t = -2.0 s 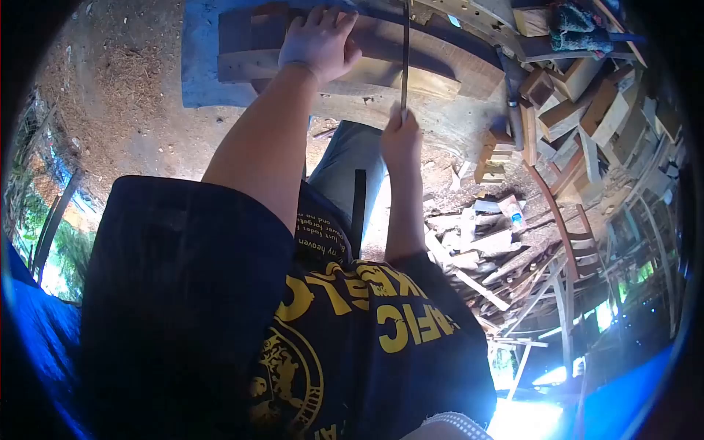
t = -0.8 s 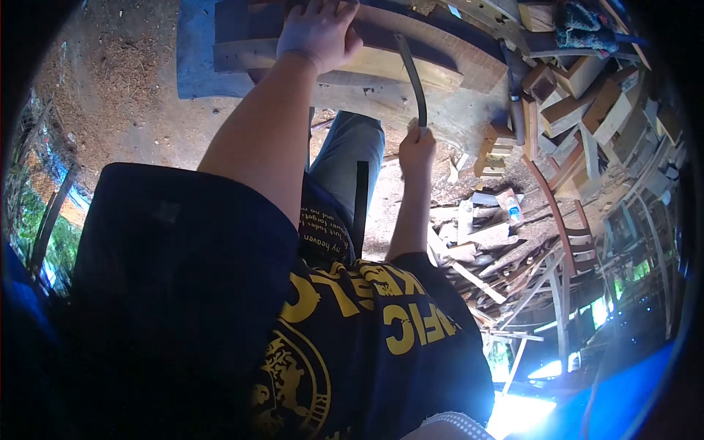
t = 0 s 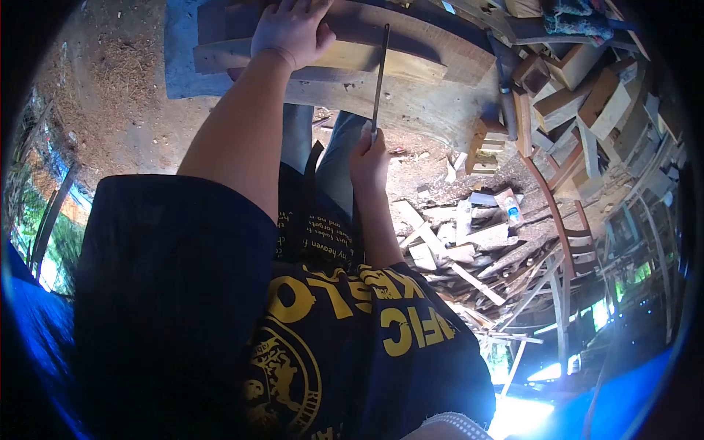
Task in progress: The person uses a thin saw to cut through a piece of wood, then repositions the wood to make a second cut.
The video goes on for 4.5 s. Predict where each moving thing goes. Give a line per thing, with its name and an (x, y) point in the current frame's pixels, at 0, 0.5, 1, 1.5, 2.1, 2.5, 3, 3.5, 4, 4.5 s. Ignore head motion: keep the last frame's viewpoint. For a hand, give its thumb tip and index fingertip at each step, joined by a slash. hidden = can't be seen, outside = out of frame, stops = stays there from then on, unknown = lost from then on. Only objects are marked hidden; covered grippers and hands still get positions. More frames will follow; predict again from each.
thin hand saw: (380, 84) (383, 60) (380, 77) (372, 105) (404, 209) (398, 199) (448, 320) (457, 262) (465, 326) hidden
light wooden plank: (322, 54) (322, 54) (328, 53) (326, 51) (324, 52) (412, 128) (462, 292) (427, 285) (385, 214) (347, 172)
left hand: (321, 29)/outside (323, 30)/outside (332, 30)/(327, 1) (323, 27)/outside (339, 57)/(319, 36) (387, 130)/(389, 117) (410, 284)/(423, 307) (385, 279)/(406, 293) (355, 215)/(374, 205) (334, 179)/(339, 161)
right hand: (366, 127)/(366, 131) (368, 103)/(368, 105) (369, 115)/(369, 117) (361, 151)/(363, 149) (376, 227)/(373, 225) (375, 224)/(372, 223) (408, 321)/(422, 317) (396, 284)/(398, 283) (403, 319)/(413, 313) (377, 246)/(394, 234)

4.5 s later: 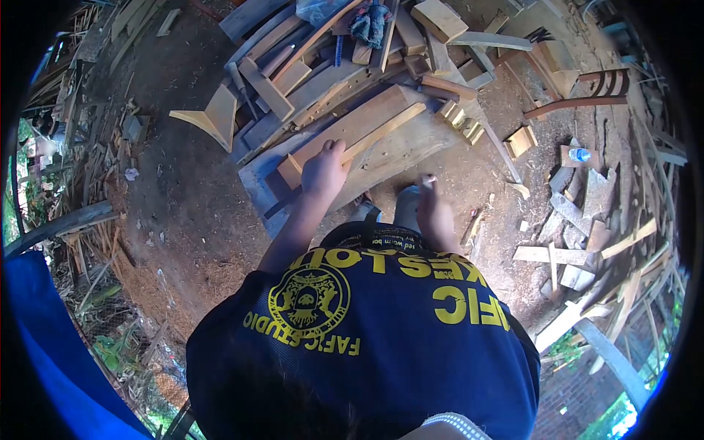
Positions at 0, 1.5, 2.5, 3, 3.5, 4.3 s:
thin hand saw: hidden (415, 122) (369, 132) (370, 130) (383, 132) (359, 140)
light wooden plank: (348, 154) (335, 158) (334, 157) (334, 157) (333, 157) (327, 148)
left hand: (348, 162)/(339, 151) (334, 161)/(328, 157) (334, 161)/(328, 154) (334, 158)/(328, 151) (334, 159)/(329, 151) (326, 135)/(318, 150)
right hand: (425, 199)/(427, 185) (410, 170)/(418, 161) (377, 162)/(380, 156) (377, 154)/(379, 148) (381, 150)/(380, 145) (369, 161)/(370, 157)

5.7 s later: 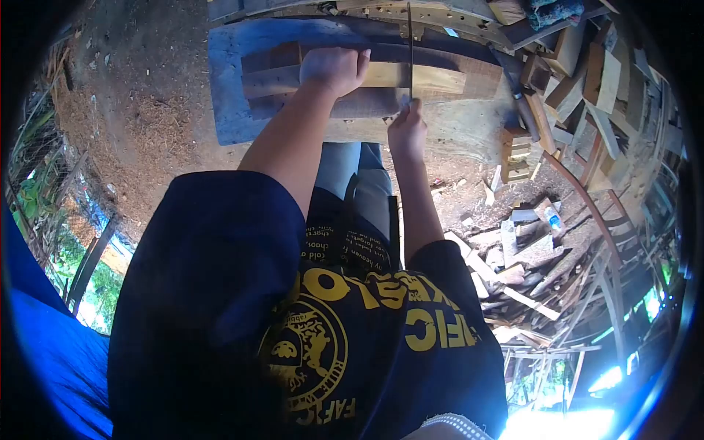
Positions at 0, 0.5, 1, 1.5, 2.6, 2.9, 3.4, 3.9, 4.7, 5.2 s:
thin hand saw: (410, 57) (411, 92) (409, 79) (411, 55) (410, 90) (409, 101) (410, 99) (411, 79) (409, 86) (409, 73)
right hand: (404, 113)/(409, 108) (401, 140)/(406, 130) (402, 130)/(405, 126) (403, 107)/(407, 101) (401, 135)/(404, 131) (400, 145)/(403, 140) (402, 144)/(406, 138) (401, 129)/(409, 122) (400, 137)/(403, 132) (403, 119)/(408, 110)

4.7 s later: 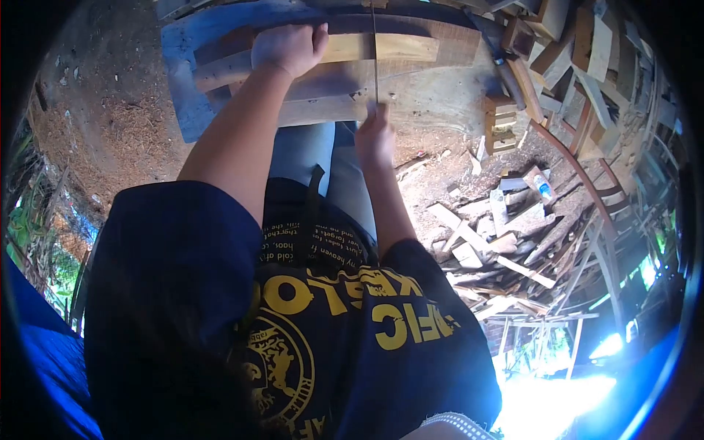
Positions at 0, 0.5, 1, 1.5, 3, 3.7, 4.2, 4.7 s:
thin hand saw: (375, 57) (374, 43) (375, 57) (377, 81) (378, 44) (380, 67) (374, 33) (375, 45)
right hand: (368, 113)/(372, 107) (370, 94)/(375, 84) (370, 103)/(375, 99) (371, 126)/(373, 115) (370, 98)/(374, 91) (374, 130)/(378, 120) (375, 96)/(383, 85) (372, 104)/(376, 94)

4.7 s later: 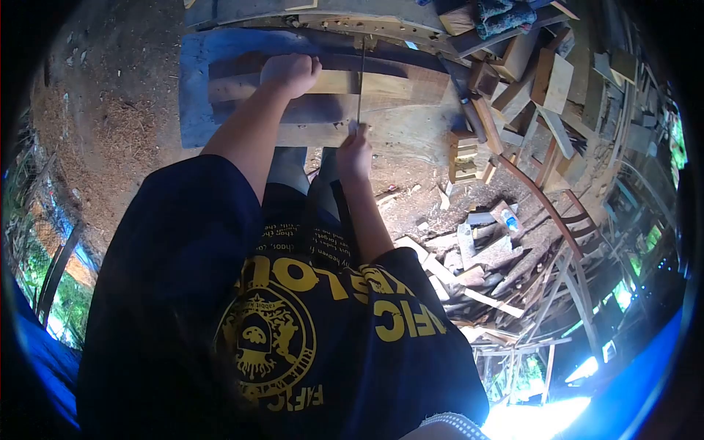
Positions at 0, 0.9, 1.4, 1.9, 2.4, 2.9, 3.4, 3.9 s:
thin hand saw: (361, 84) (361, 94) (359, 109) (361, 93) (363, 68) (365, 67) (362, 101) (360, 116)
right hand: (352, 132)/(356, 125) (350, 141)/(353, 136) (347, 144)/(349, 139) (350, 139)/(354, 133) (352, 116)/(355, 113) (351, 118)/(354, 112) (349, 145)/(350, 138) (347, 149)/(348, 144)

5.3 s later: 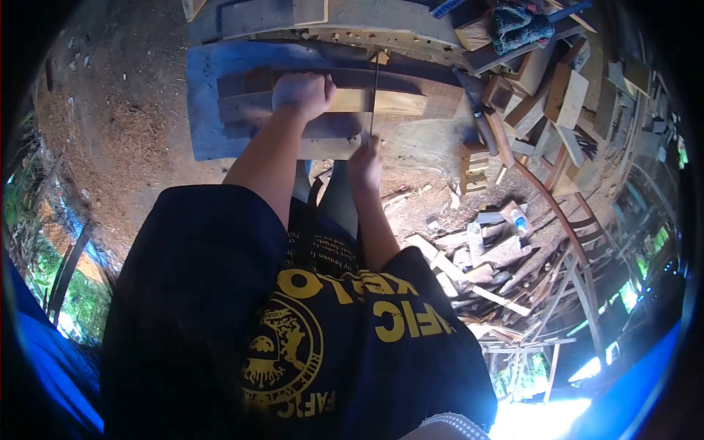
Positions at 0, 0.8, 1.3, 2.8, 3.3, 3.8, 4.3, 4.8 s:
thin hand saw: (374, 99) (364, 119) (361, 105) (370, 131) (372, 112) (375, 98) (374, 101) (374, 136)
right hand: (365, 143)/(368, 138) (356, 156)/(361, 151) (356, 153)/(351, 147) (361, 172)/(363, 168) (361, 164)/(365, 158) (365, 152)/(369, 144) (365, 153)/(369, 148) (364, 183)/(368, 177)

